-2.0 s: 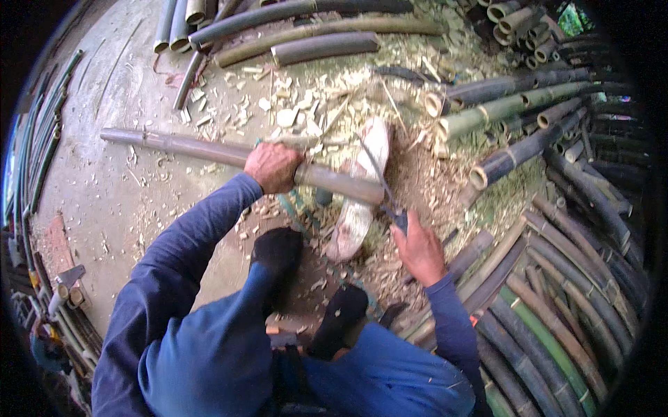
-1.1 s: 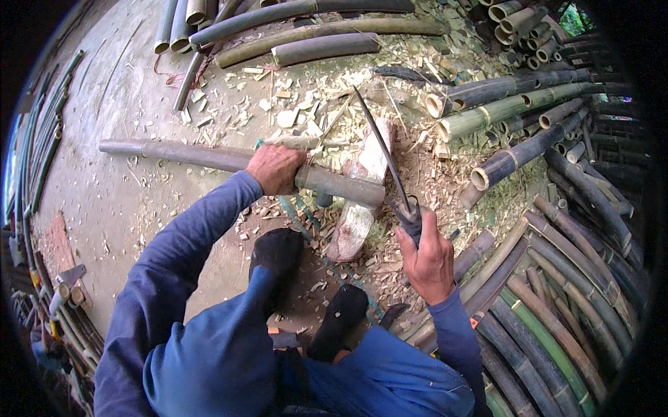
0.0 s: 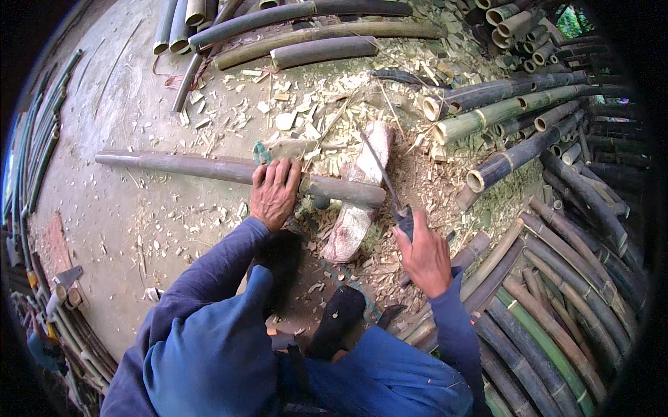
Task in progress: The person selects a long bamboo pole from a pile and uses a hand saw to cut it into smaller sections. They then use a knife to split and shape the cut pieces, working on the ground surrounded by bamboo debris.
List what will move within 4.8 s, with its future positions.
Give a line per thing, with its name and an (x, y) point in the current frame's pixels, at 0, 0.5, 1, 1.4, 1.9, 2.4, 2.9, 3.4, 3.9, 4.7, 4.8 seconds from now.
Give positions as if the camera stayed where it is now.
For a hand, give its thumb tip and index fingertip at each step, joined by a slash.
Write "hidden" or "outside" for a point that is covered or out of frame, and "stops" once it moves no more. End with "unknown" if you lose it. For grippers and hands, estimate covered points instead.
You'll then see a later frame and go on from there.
long brown bamboo pole: (238, 171) (243, 175) (228, 130) (297, 123) (248, 159) (247, 161) (240, 160) (242, 162) stops
machete with dark handle: (388, 186) (426, 190) (432, 235) (432, 237) (397, 200) (382, 189) (380, 180) (386, 179) (385, 186) stops
left hand: (293, 183)/(297, 161) (229, 177)/(202, 162) (130, 82)/(138, 74) (224, 130)/(235, 105) (258, 180)/(278, 143) (275, 178)/(277, 167) (278, 183)/(281, 164) (276, 169)/(279, 157) (281, 182)/(282, 151) (283, 177)/(287, 166) (283, 174)/(286, 165)
right hand: (398, 233)/(415, 224) (416, 237)/(428, 220) (414, 256)/(409, 252) (413, 257)/(412, 255) (397, 250)/(409, 235) (393, 231)/(406, 220) (393, 226)/(407, 214) (394, 225)/(409, 214) (398, 227)/(409, 220) (397, 227)/(411, 213) (397, 226)/(412, 212)

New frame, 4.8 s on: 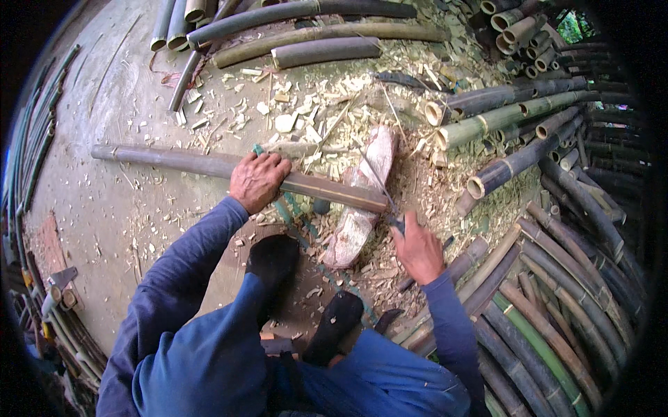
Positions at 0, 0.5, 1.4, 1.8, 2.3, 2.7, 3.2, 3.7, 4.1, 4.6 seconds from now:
long brown bamboo pole: (238, 169) (238, 174) (239, 180) (243, 183) (245, 182) (237, 178) (238, 128) (520, 397) hidden hidden
machete with dark handle: (384, 191) (391, 181) (401, 181) (398, 181) (408, 217) (437, 231) (434, 294) (454, 270) (472, 262) (480, 265)
left hand: (280, 178)/(283, 169) (277, 184)/(283, 166) (277, 199)/(280, 175) (274, 200)/(280, 177) (276, 203)/(280, 174) (164, 168)/(157, 180) (79, 87)/(100, 65) unknown
right hand: (396, 232)/(411, 219) (395, 229)/(412, 220) (401, 232)/(415, 222) (402, 235)/(418, 221) (401, 236)/(416, 222) (414, 266)/(418, 263) (401, 325)/(410, 310) (428, 323)/(438, 302) (438, 312)/(450, 296) (446, 315)/(457, 301)

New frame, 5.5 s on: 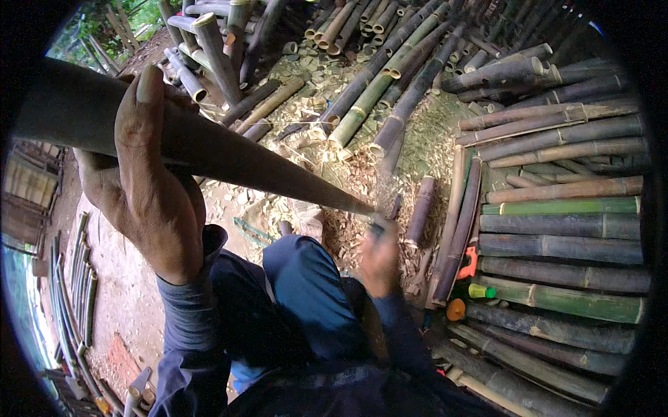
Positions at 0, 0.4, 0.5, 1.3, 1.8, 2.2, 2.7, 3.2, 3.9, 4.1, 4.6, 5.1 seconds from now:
long brown bamboo pole: (250, 165) (239, 160) (239, 161) (236, 172) (246, 182) (244, 189) (238, 188) (238, 191) (236, 179) (231, 176) (209, 121) (240, 22)
machete with dark handle: (383, 198) (397, 197) (381, 225) (389, 178) (380, 191) (375, 199) (346, 201) (355, 200) (363, 212) (383, 208) (397, 218) (405, 234)
left hand: (160, 102)/(143, 90) (154, 99)/(146, 87) (150, 93)/(147, 86) (125, 114)/(118, 109) (104, 144)/(115, 124) (97, 158)/(111, 129) (101, 168)/(115, 132) (93, 192)/(108, 139) (114, 154)/(115, 135) (119, 147)/(120, 129) (225, 136)/(208, 104) (265, 34)/(247, 34)
right hand: (364, 238)/(373, 230) (361, 229)/(371, 225) (375, 241)/(386, 236) (369, 232)/(377, 223) (364, 238)/(376, 231) (367, 244)/(380, 235) (346, 241)/(358, 233) (352, 238)/(366, 230) (359, 243)/(369, 239) (369, 248)/(383, 237) (388, 248)/(397, 242) (391, 266)/(397, 261)

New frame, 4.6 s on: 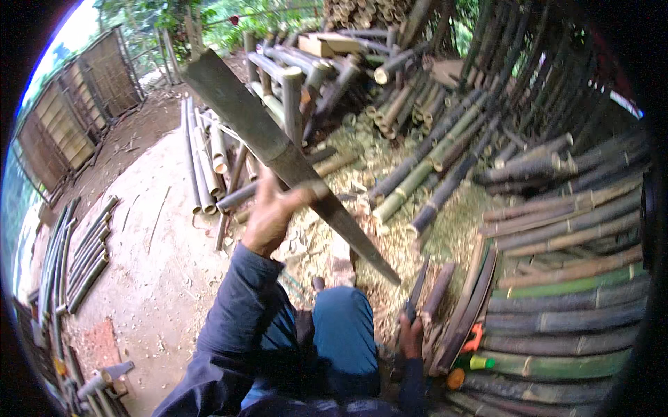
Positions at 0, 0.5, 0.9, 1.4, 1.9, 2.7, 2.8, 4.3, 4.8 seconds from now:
long brown bamboo pole: (303, 177) (337, 100) (322, 201) (292, 281) (270, 263) (300, 234) (301, 234) (313, 242) (311, 248)
machete with dark handle: (415, 292) (420, 308) (438, 290) (412, 283) (389, 277) (364, 238) (370, 241) (384, 276) (368, 250)
left hand: (319, 194)/(300, 161) (356, 118)/(340, 112) (324, 221)/(317, 198) (280, 286)/(268, 279) (243, 253)/(240, 250) (289, 228)/(267, 211) (291, 228)/(269, 210) (302, 247)/(280, 229) (299, 257)/(275, 236)
right hand: (404, 317)/(411, 313) (403, 332)/(409, 329) (424, 317)/(431, 308) (406, 330)/(414, 323) (387, 310)/(396, 302) (365, 278)/(376, 264) (367, 282)/(377, 268) (386, 297)/(394, 294) (369, 287)/(379, 282)

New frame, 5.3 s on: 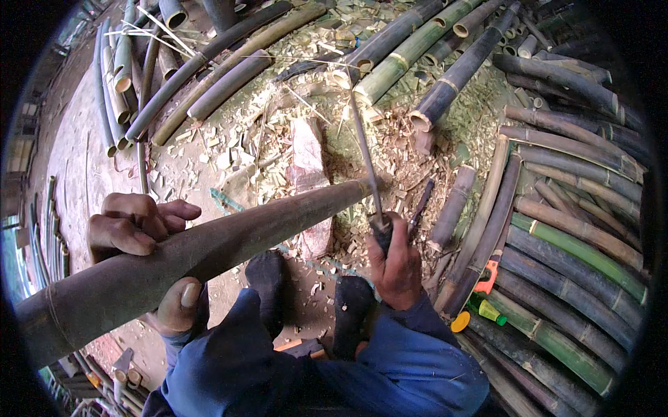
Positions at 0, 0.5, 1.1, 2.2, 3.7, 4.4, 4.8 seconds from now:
long brown bamboo pole: (235, 238) (241, 234) (248, 226) (181, 226) (148, 234) stops
machete with dark handle: (371, 175) (398, 208) (367, 197) (458, 170) stops
left hand: (205, 284)/(142, 235) (200, 278)/(140, 228) (184, 273)/(136, 227) (139, 254)/(147, 249) (241, 336)/(242, 336) (247, 300)/(249, 298) (250, 130)/(249, 128)
right hand: (372, 234)/(387, 216) (388, 230)/(400, 224) (363, 234)/(375, 225) (378, 205)/(412, 183) (393, 289)/(394, 288) (392, 286)/(393, 282) (420, 256)/(419, 248)

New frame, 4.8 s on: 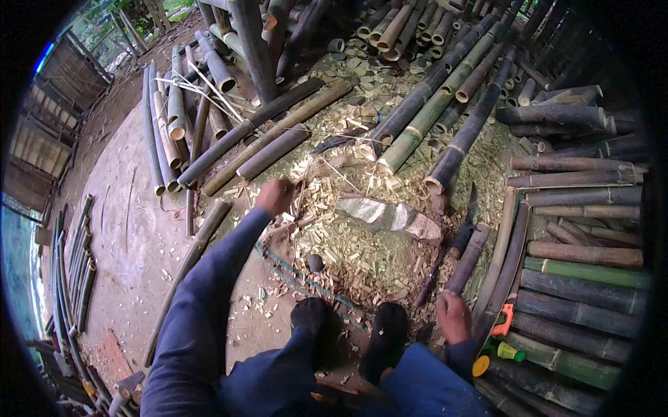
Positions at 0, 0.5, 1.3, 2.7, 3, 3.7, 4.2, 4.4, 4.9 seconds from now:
short brown bamboo tube: (468, 260) (468, 260) (474, 253) (388, 241) (390, 241) (388, 241) (376, 224) (373, 247) (371, 248)
slim dark carving knife: (431, 276) (431, 276) (431, 276) (406, 242) (409, 244) (424, 259) (402, 254) (406, 258) (410, 261)
left hand: (289, 195)/(288, 193) (320, 159)/(312, 154) (295, 151)/(294, 138) (338, 221)/(336, 186) (306, 209)/(301, 204) (192, 267)/(190, 269) (375, 261)/(368, 238) (366, 271)/(375, 254) (367, 273)/(375, 252)
right hand: (437, 301)/(437, 295) (389, 293)/(388, 287) (465, 261)/(459, 268) (381, 256)/(401, 260) (380, 257)/(398, 262) (404, 259)/(411, 261) (384, 250)/(388, 252) (388, 253)/(389, 253) (390, 260)/(394, 255)

